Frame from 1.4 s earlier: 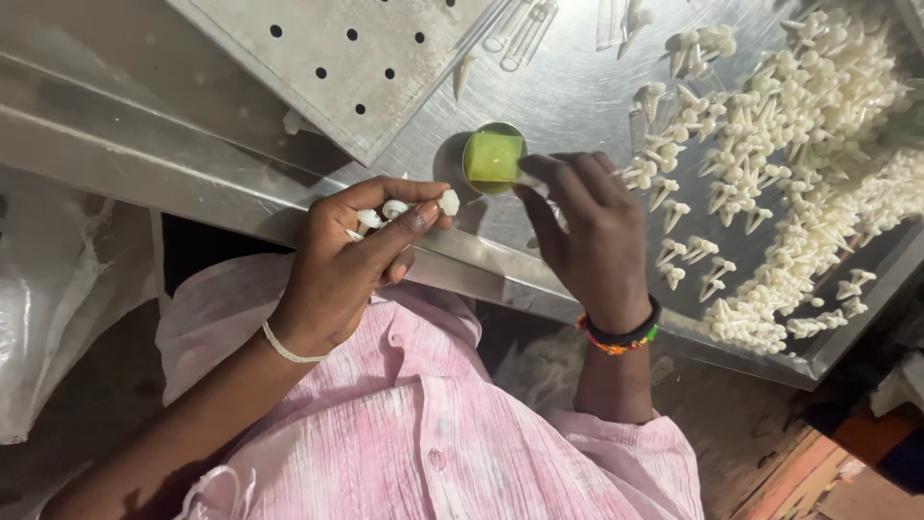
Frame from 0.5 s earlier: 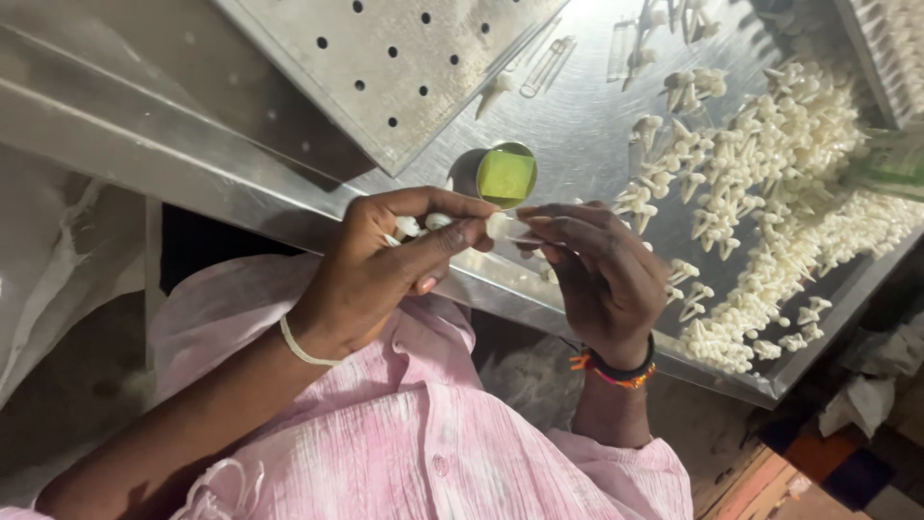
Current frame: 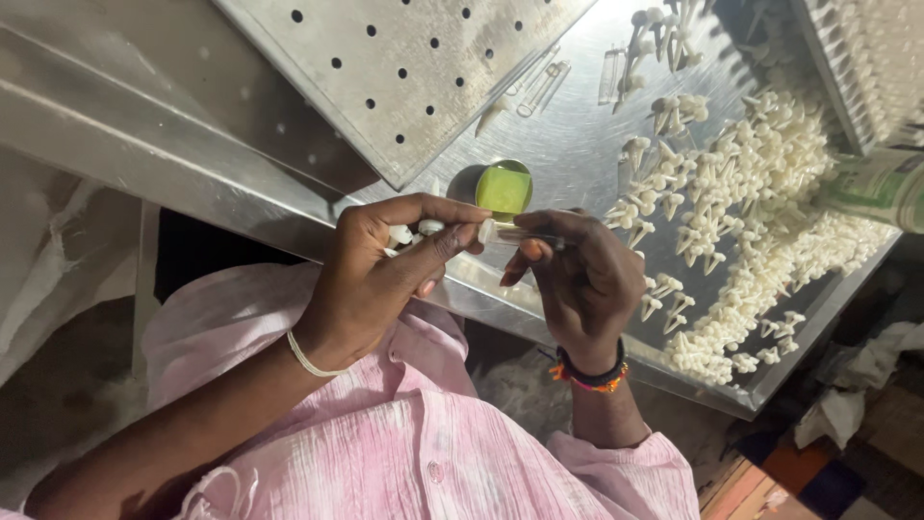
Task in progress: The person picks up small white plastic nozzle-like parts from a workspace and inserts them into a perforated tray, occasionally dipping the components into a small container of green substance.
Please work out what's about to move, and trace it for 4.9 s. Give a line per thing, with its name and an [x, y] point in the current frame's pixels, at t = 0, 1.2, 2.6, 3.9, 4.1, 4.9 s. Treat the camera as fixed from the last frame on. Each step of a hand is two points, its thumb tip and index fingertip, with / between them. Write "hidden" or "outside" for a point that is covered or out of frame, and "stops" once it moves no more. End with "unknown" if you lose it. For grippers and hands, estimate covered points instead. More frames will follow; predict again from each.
clear plastic tube: [543, 88] [543, 88] [539, 240] hidden hidden hidden
white plastic nozzle: [430, 227] [457, 229] [506, 236] hidden hidden hidden
white plastic nozzle: hidden hidden hidden [419, 220] [417, 219] [458, 223]
left hand: [470, 239]/[487, 223] [463, 240]/[480, 248] [478, 241]/[492, 222] [430, 220]/[449, 208] [431, 225]/[448, 205] [443, 220]/[456, 219]
right hand: [538, 238]/[538, 221] outside [528, 242]/[547, 232] unknown

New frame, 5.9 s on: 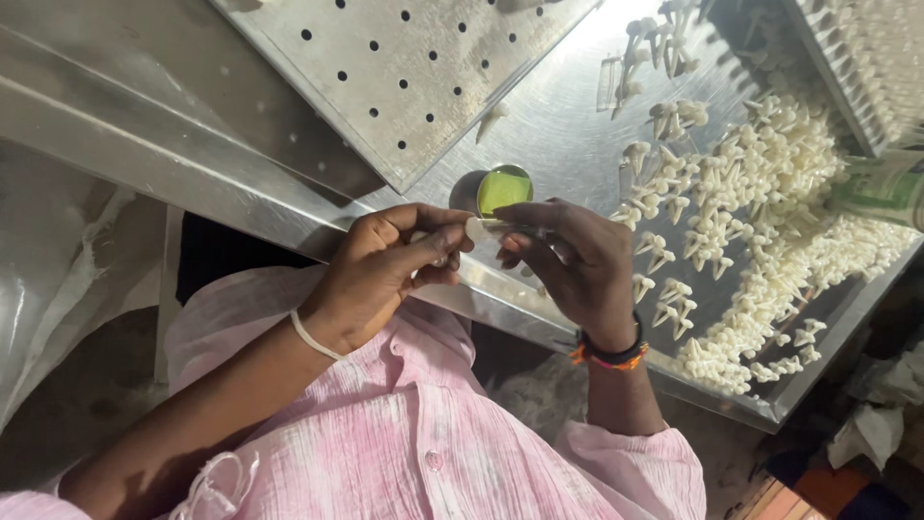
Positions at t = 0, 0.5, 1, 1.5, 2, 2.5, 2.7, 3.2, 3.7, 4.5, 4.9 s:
clear plastic tube: [505, 230] [538, 149] hidden hidden hidden hidden hidden hidden hidden hidden hidden
white plastic nozzle: [475, 228] [509, 144] hidden hidden hidden hidden hidden hidden hidden hidden hidden
clear plastic tube: [608, 84] [608, 84] [592, 130] [582, 156] [533, 197] [521, 241] [523, 246] [598, 111] hidden hidden hidden
white plastic nozzle: hidden hidden [465, 228] [474, 231] [478, 226] [490, 242] [498, 246] [562, 101] hidden hidden hidden
white plastic nozzle: hidden hidden hidden hidden hidden hidden hidden hidden [453, 234] [480, 228] [483, 224]
left hand: [450, 240]/[466, 225] [443, 229]/[465, 211] [458, 234]/[475, 219] [466, 245]/[477, 221] [461, 235]/[478, 216] [466, 248]/[483, 233] [474, 252]/[486, 239] [455, 223]/[467, 205] [462, 245]/[467, 222] [472, 240]/[482, 220] [471, 233]/[484, 220]
right hand: [511, 238]/[512, 215] [529, 161]/[528, 141] unknown

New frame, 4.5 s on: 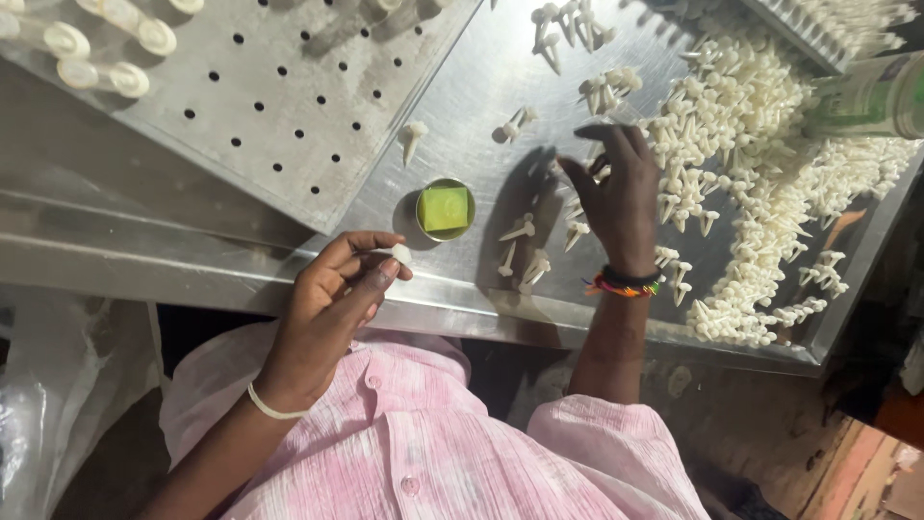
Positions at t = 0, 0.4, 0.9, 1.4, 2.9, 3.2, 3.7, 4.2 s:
clear plastic tube: hidden [481, 218] [442, 244] [454, 144] hidden hidden hidden hidden
white plastic nozzle: [400, 254] [401, 250] [404, 258] [423, 147] hidden hidden hidden hidden
clear plastic tube: hidden hidden hidden hidden [443, 214] [438, 257] [431, 160] hidden
white plastic nozzle: hidden hidden hidden hidden [400, 257] [410, 261] [393, 152] hidden
left hand: [392, 271]/[403, 244] [388, 264]/[404, 244] [382, 272]/[398, 256] [372, 264]/[396, 239] [380, 269]/[404, 244] [384, 276]/[404, 256] [388, 290]/[384, 235] [451, 327]/[457, 301]
right hand: [561, 161]/[577, 133] [485, 226]/[496, 195] [454, 251]/[461, 233] [460, 167]/[459, 151] [449, 229]/[452, 207] [451, 271]/[449, 252] [421, 172]/[413, 146] outside

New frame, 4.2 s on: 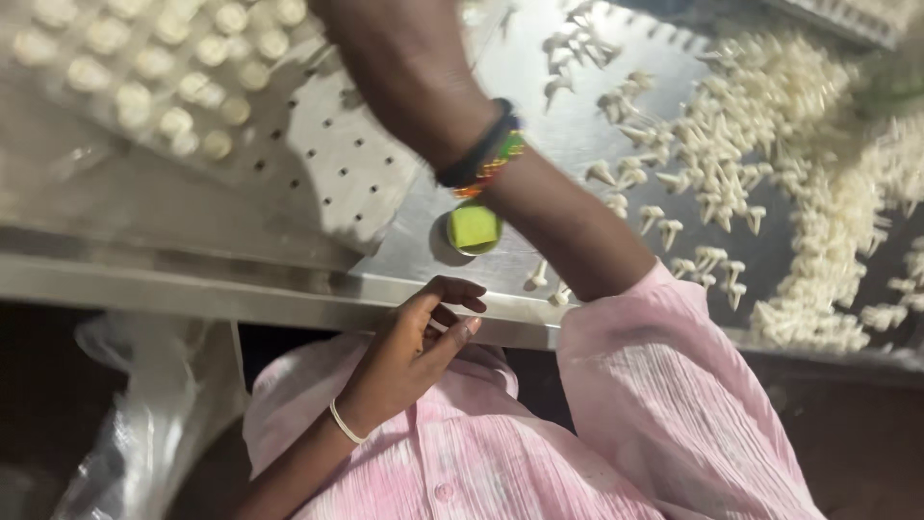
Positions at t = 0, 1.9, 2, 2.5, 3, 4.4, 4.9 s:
right hand: [321, 5]/[318, 8] [543, 106]/[559, 84] [539, 107]/[554, 85] [546, 85]/[560, 70] [518, 79]/[529, 64] [432, 98]/[439, 65] [460, 74]/[452, 71]

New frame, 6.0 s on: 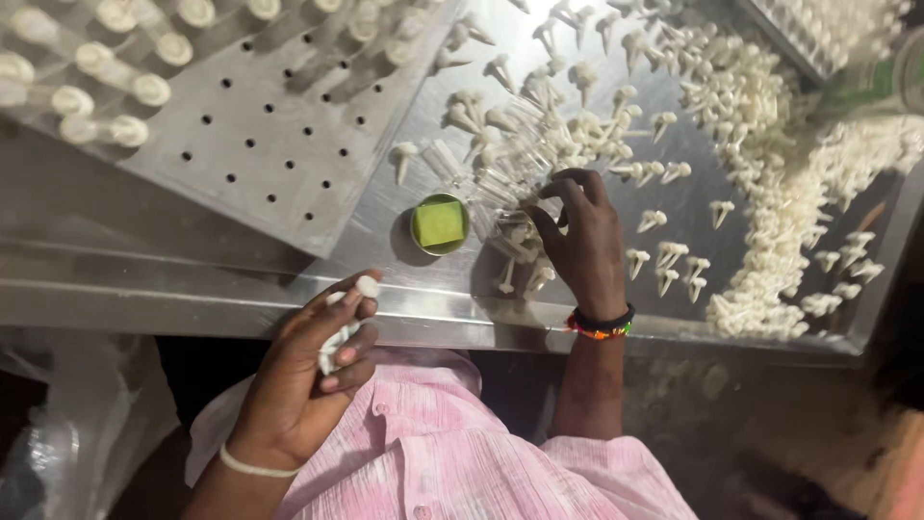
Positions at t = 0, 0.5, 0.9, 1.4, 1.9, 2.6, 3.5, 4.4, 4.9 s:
bunch of white plastic nozzles: [338, 344] [339, 308] [332, 312] [321, 315] [334, 313] [335, 326] [327, 316] [348, 283] [353, 287]
clear plastic tube: [540, 202] [440, 220] [424, 271] [412, 155] hidden hidden hidden hidden hidden
white plastic nozzle: [367, 286] [391, 280] [390, 281] [378, 155] hidden hidden hidden hidden hidden
clear plastic tube: hidden hidden hidden hidden hidden [434, 221] [395, 245] hidden hidden
clear plastic tube: hidden hidden hidden hidden hidden hidden hidden [527, 155] [479, 187]
white plastic nozzle: hidden hidden hidden hidden hidden hidden hidden [371, 263] [399, 265]
left hand: [348, 294]/[376, 273] [374, 293]/[390, 268] [363, 298]/[383, 280] [354, 295]/[359, 257] [332, 290]/[338, 266] [351, 282]/[368, 260] [352, 282]/[371, 260] [370, 281]/[388, 256] [385, 284]/[398, 263]
right hand: [527, 206]/[544, 188] [447, 241]/[446, 214] [430, 275]/[429, 253] [396, 157]/[396, 144] [373, 21]/outside [436, 232]/[435, 211] [413, 248]/[399, 223] [516, 161]/[515, 141] [469, 205]/[486, 171]

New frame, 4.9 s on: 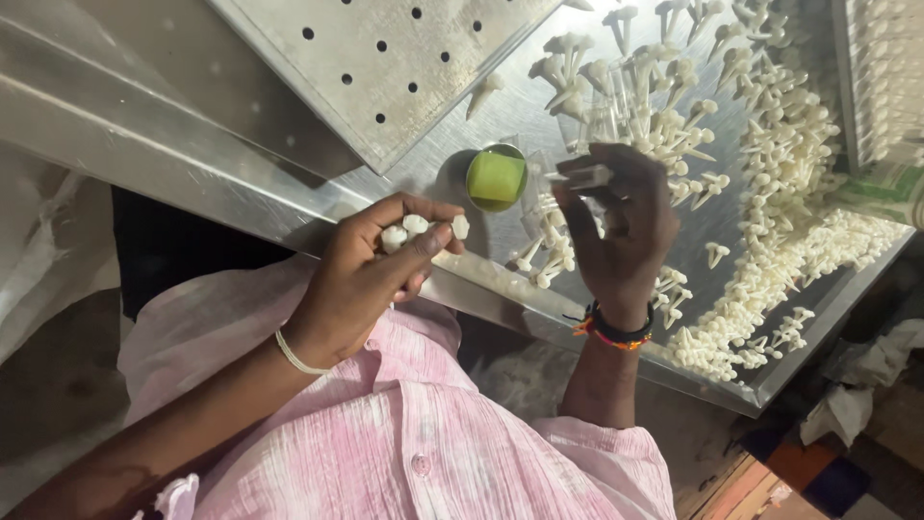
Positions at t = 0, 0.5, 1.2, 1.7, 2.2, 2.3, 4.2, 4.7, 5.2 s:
bunch of white plastic nozzles: [403, 233] [386, 236] [392, 242] [397, 231] [412, 242] [413, 237] [399, 222] [391, 243] [394, 252]
clear plastic tube: [577, 178] [538, 211] [492, 241] [563, 38] hidden hidden hidden hidden hidden
white plastic nozzle: [459, 227] [457, 230] [468, 240] [536, 26] hidden hidden hidden hidden hidden
left hand: [442, 241]/[455, 224] [431, 241]/[446, 228] [435, 242]/[452, 225] [422, 238]/[431, 204] [433, 245]/[454, 232] [433, 242]/[455, 226] [439, 229]/[442, 223] [441, 250]/[454, 237] [441, 259]/[456, 246]
right hand: [559, 192]/[593, 165] [525, 215]/[541, 199] [490, 243]/[499, 228] [563, 54]/[571, 41] unknown

